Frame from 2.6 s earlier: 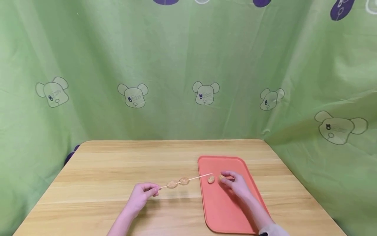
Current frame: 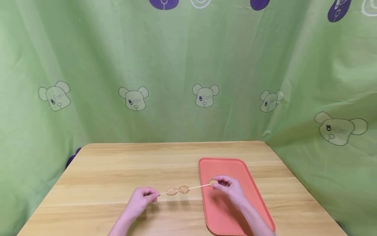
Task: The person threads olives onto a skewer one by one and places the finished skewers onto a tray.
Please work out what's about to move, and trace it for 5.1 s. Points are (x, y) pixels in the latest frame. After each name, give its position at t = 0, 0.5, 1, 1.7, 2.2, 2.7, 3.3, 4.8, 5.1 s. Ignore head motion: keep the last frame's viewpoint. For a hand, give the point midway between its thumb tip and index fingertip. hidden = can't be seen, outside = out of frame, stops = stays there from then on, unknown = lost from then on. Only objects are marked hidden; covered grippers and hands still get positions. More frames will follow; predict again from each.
wooden skewer with olives: (184, 189) (185, 188) (188, 189) (189, 188) (190, 187) (191, 187) (190, 188) (187, 182) (187, 182)
yellowish-brown olive: (213, 184) (212, 182) (209, 184) (207, 183) (208, 182) (204, 184) (201, 184) (197, 179) (197, 178)
right hand: (222, 181) (220, 181) (217, 182) (216, 181) (217, 180) (215, 182) (212, 183) (219, 171) (224, 169)

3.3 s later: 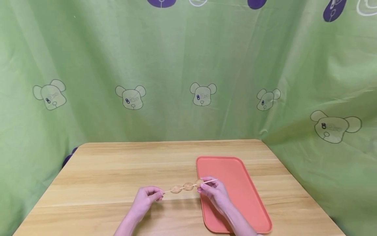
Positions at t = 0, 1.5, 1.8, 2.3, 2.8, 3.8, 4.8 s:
wooden skewer with olives: (188, 187) (185, 181) (185, 181) (184, 182) (183, 182) (182, 183) (181, 184)
yellowish-brown olive: (199, 183) (195, 177) (195, 177) (194, 177) (193, 178) (191, 179) (190, 180)
right hand: (210, 182) (217, 170) (222, 167) (223, 172) (221, 174) (217, 178) (219, 175)

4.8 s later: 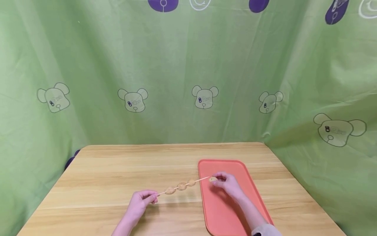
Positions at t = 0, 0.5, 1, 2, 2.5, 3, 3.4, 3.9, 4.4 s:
yellowish-brown olive: (213, 180) (211, 178) (211, 178) (209, 180) (207, 180) (205, 181) stops
right hand: (221, 178) (220, 177) (219, 178) (217, 179) (216, 179) (214, 180) stops

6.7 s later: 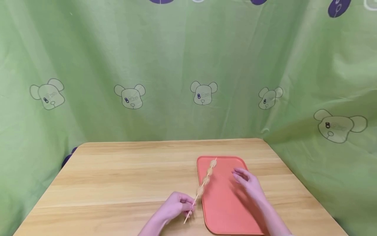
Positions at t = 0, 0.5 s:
wooden skewer with olives: (206, 181) (211, 170)
yellowish-brown olive: (210, 172) (214, 161)
yellowish-brown olive: (213, 163) (216, 153)
left hand: (204, 205) (213, 193)
right hand: (243, 170) (270, 188)

